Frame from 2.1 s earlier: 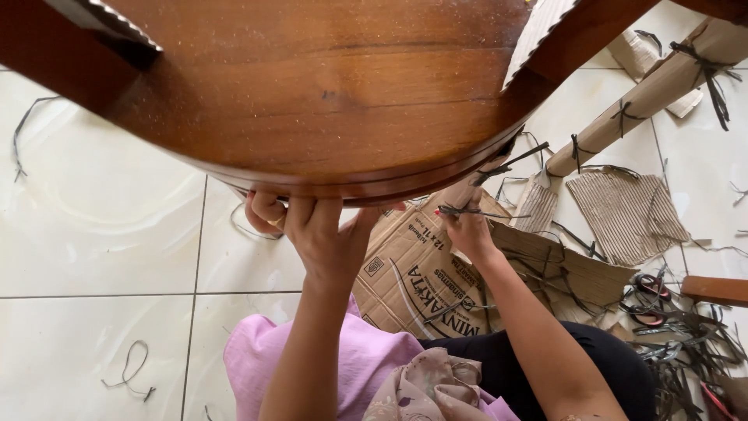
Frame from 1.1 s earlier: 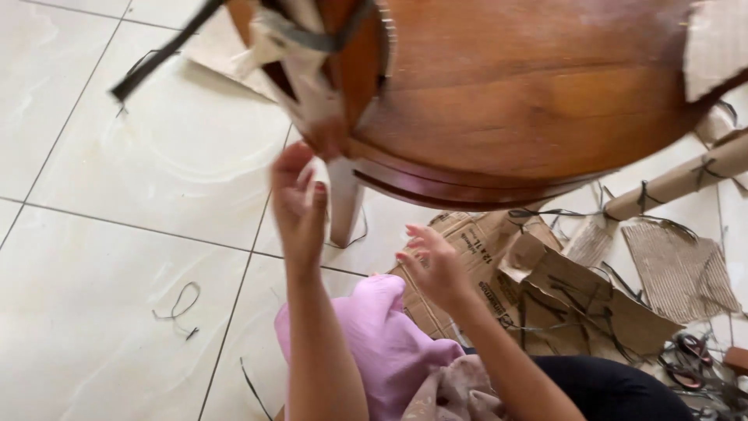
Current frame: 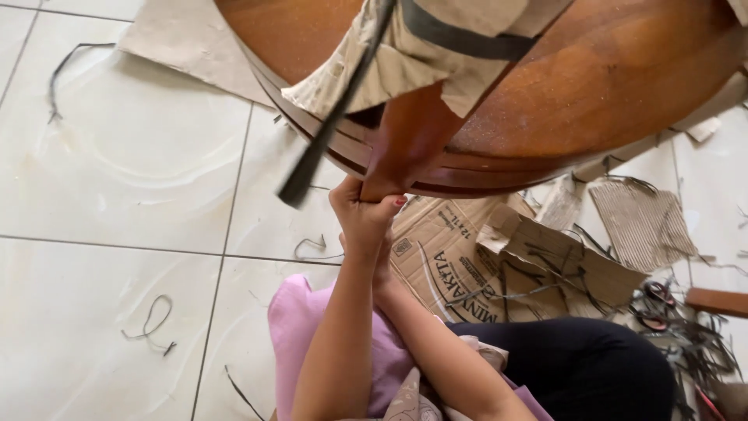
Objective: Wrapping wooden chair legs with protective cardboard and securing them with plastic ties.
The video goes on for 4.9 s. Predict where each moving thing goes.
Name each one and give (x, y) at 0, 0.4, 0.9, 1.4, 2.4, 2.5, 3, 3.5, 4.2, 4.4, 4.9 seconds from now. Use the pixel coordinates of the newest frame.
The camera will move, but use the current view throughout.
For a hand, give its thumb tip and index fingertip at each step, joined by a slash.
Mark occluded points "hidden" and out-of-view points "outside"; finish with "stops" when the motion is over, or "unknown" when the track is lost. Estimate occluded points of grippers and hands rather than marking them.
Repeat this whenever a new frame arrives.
round-seat wooden chair: (491, 82) (421, 83) (414, 69) (425, 45) (375, 41) (359, 38) (338, 47) (287, 40) (253, 35) (266, 97) (266, 97)
long corrugated cardboard piece: (561, 257) (561, 257) (561, 257) (561, 257) (561, 257) (561, 257) (561, 257) (561, 257) (561, 257) (561, 257) (581, 274)
left hand: (406, 202)/(381, 186) (405, 221)/(387, 211) (426, 224)/(411, 233) (308, 156)/(313, 142) (325, 162)/(327, 166) (325, 161)/(325, 165) (359, 147)/(348, 130) (418, 203)/(418, 179) (422, 220)/(399, 221) (454, 283)/(444, 261) (452, 311)/(453, 285)
right hand: (368, 226)/(379, 212) (390, 244)/(407, 229) (385, 259)/(402, 239) (466, 218)/(567, 183) (405, 190)/(532, 121) (412, 186)/(536, 103) (501, 89)/(587, 16) (413, 219)/(439, 192) (443, 277)/(445, 254) (488, 316)/(494, 304) (471, 305)/(471, 290)

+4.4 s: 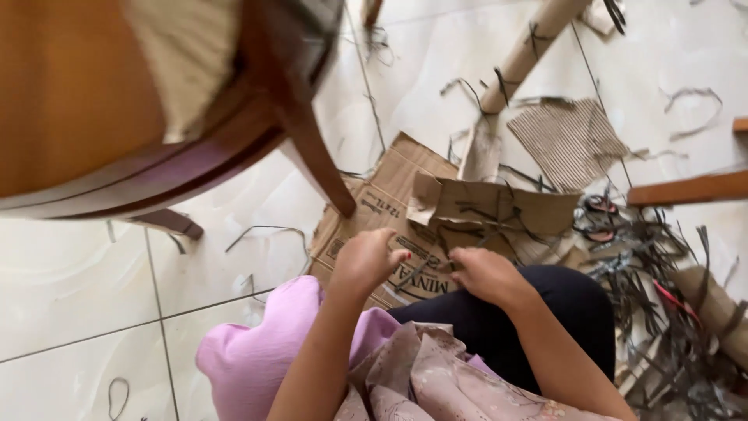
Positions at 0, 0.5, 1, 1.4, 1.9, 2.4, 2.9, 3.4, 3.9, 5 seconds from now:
long corrugated cardboard piece: (497, 207) (517, 215) (474, 212) (444, 218) (444, 223) (387, 218) (347, 194) (328, 168) (310, 158) (350, 179)
thick black plastic tie: hidden hidden hidden hidden hidden hidden hidden hidden (389, 196) (395, 246)
left hand: (408, 258)/(396, 238) (418, 284)/(414, 258) (376, 260)/(391, 224) (370, 238)/(376, 230) (367, 247)/(377, 237) (367, 239)/(362, 227) (339, 210)/(276, 178) (299, 166)/(270, 167) (316, 185)/(249, 148) (374, 253)/(371, 258)
right hand: (453, 278)/(457, 264) (440, 271)/(437, 256) (413, 285)/(397, 255) (480, 221)/(481, 219) (448, 241)/(445, 244) (395, 262)/(395, 229) (368, 224)/(372, 222) (359, 202)/(367, 192) (399, 185)/(378, 173) (415, 243)/(414, 243)

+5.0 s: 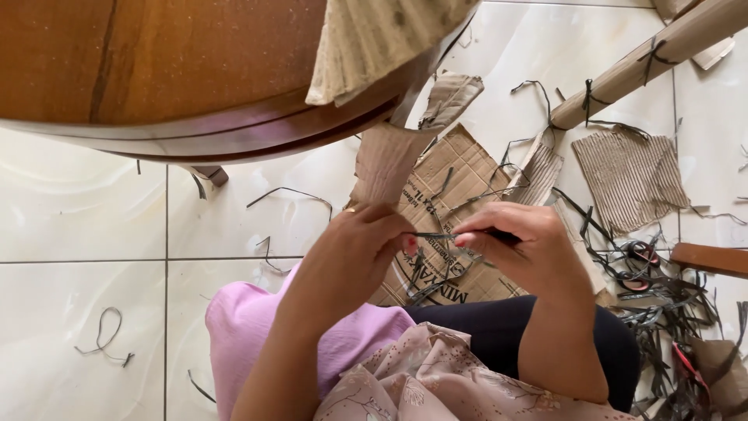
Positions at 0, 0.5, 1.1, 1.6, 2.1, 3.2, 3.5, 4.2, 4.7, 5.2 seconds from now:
long corrugated cardboard piece: (395, 152) (395, 152) (392, 120) (380, 135) (368, 137) (382, 91) (360, 102) stops
thick black plastic tie: (435, 235) (545, 201) (442, 122) (367, 131) (296, 139) (420, 127) (413, 147) (386, 156) (397, 144) (396, 133)
left hand: (412, 239)/(406, 243) (352, 207)/(357, 200) (385, 139)/(363, 118) (367, 116)/(371, 108) (358, 113)/(361, 110) (409, 123)/(420, 111) (413, 136)/(423, 127) (402, 145)/(411, 147) (399, 150)/(403, 145) (382, 132)/(386, 134)
right hand: (457, 235)/(455, 235) (573, 217)/(579, 203) (429, 98)/(422, 78) (386, 106)/(398, 81) (389, 106)/(390, 77) (434, 175)/(408, 156) (405, 180)/(391, 157) (419, 134)/(420, 122) (421, 149)/(423, 121) (413, 150)/(409, 137)

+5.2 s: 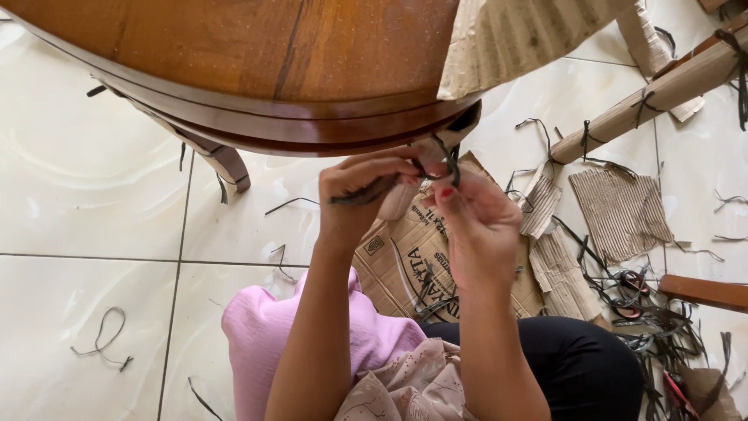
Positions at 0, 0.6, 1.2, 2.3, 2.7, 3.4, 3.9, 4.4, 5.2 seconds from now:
thick black plastic tie: (427, 172) (462, 154) (439, 150) (438, 173) (407, 164) (424, 157) stops
left hand: (413, 170)/(419, 172) (375, 137)/(360, 124) (416, 148)/(413, 146) (420, 162)/(439, 165) (425, 171)/(431, 162) (437, 167)/(401, 170) (429, 170)/(397, 168) (418, 167)/(421, 175) (393, 165)/(401, 154)
right hand: (441, 187)/(438, 177) (501, 172)/(502, 188) (472, 135)/(475, 158) (379, 237)/(376, 216) (438, 167)/(448, 161) (440, 160)/(444, 154) (443, 164)/(436, 160) (432, 173)/(426, 172) (469, 150)/(466, 157)

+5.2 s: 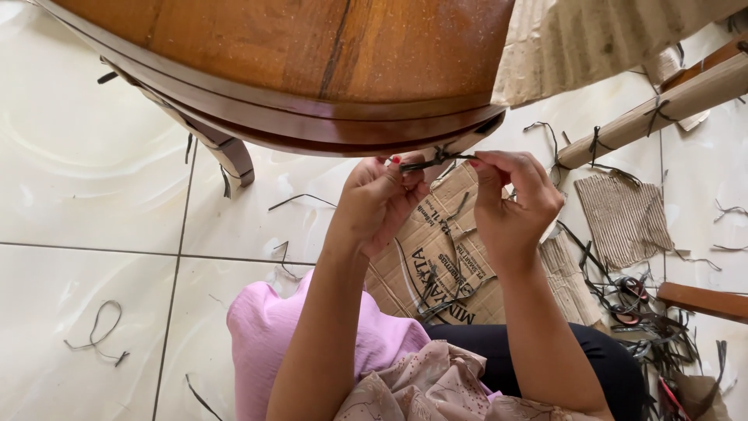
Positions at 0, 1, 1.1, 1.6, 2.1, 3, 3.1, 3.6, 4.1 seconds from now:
thick black plastic tie: (438, 158) (466, 157) (444, 165) stops
thin black plastic tie: hidden (464, 246) (464, 246) (464, 246) (450, 255) (471, 204) (470, 194) (437, 178) (411, 204)
left hand: (400, 162)/(407, 150) (407, 147)/(399, 141) (396, 166)/(350, 207) (423, 288)/(422, 251) (418, 299)/(418, 266) (376, 232)/(363, 217) (375, 210)/(362, 202) (370, 146)/(372, 141) (369, 212)/(374, 216)
right hand: (479, 150)/(476, 156) (508, 158)/(507, 164) (495, 187)/(507, 170) (461, 268)/(461, 263) (430, 266)/(438, 265) (458, 214)/(458, 209) (459, 199)/(459, 193) (429, 162)/(427, 165) (425, 199)/(422, 197)

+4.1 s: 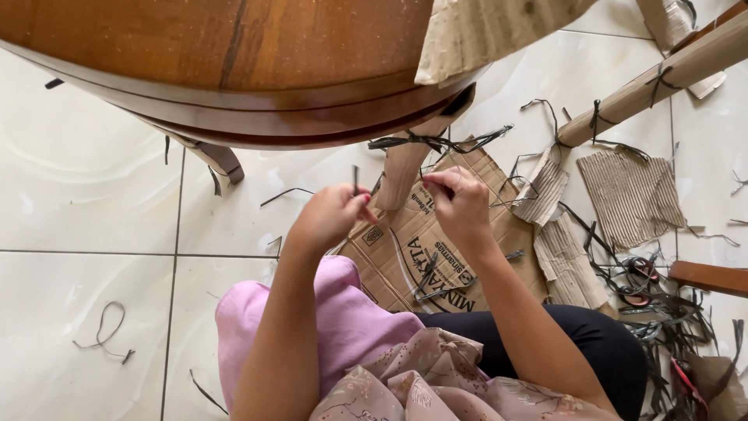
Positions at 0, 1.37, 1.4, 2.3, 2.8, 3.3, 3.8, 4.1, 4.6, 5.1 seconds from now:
thin black plastic tie: (392, 189) (401, 192) (401, 192) (401, 207) (405, 199) (399, 206) (378, 194) (388, 183) (401, 180) (404, 185)
left hand: (365, 201)/(372, 204) (396, 204)/(417, 204) (396, 203)/(417, 204) (387, 192)/(398, 188) (395, 209)/(399, 204) (389, 208)/(400, 203) (361, 173)/(347, 175) (349, 155)/(337, 180) (371, 182)/(376, 168) (396, 182)/(401, 185)
right hand: (424, 184)/(420, 182) (417, 213)/(418, 194) (411, 214)/(414, 192) (415, 216)/(412, 217) (413, 197)/(399, 178) (411, 196)/(414, 187) (389, 221)/(389, 228) (420, 201)/(409, 213) (436, 184)/(428, 184) (421, 193)/(413, 186)

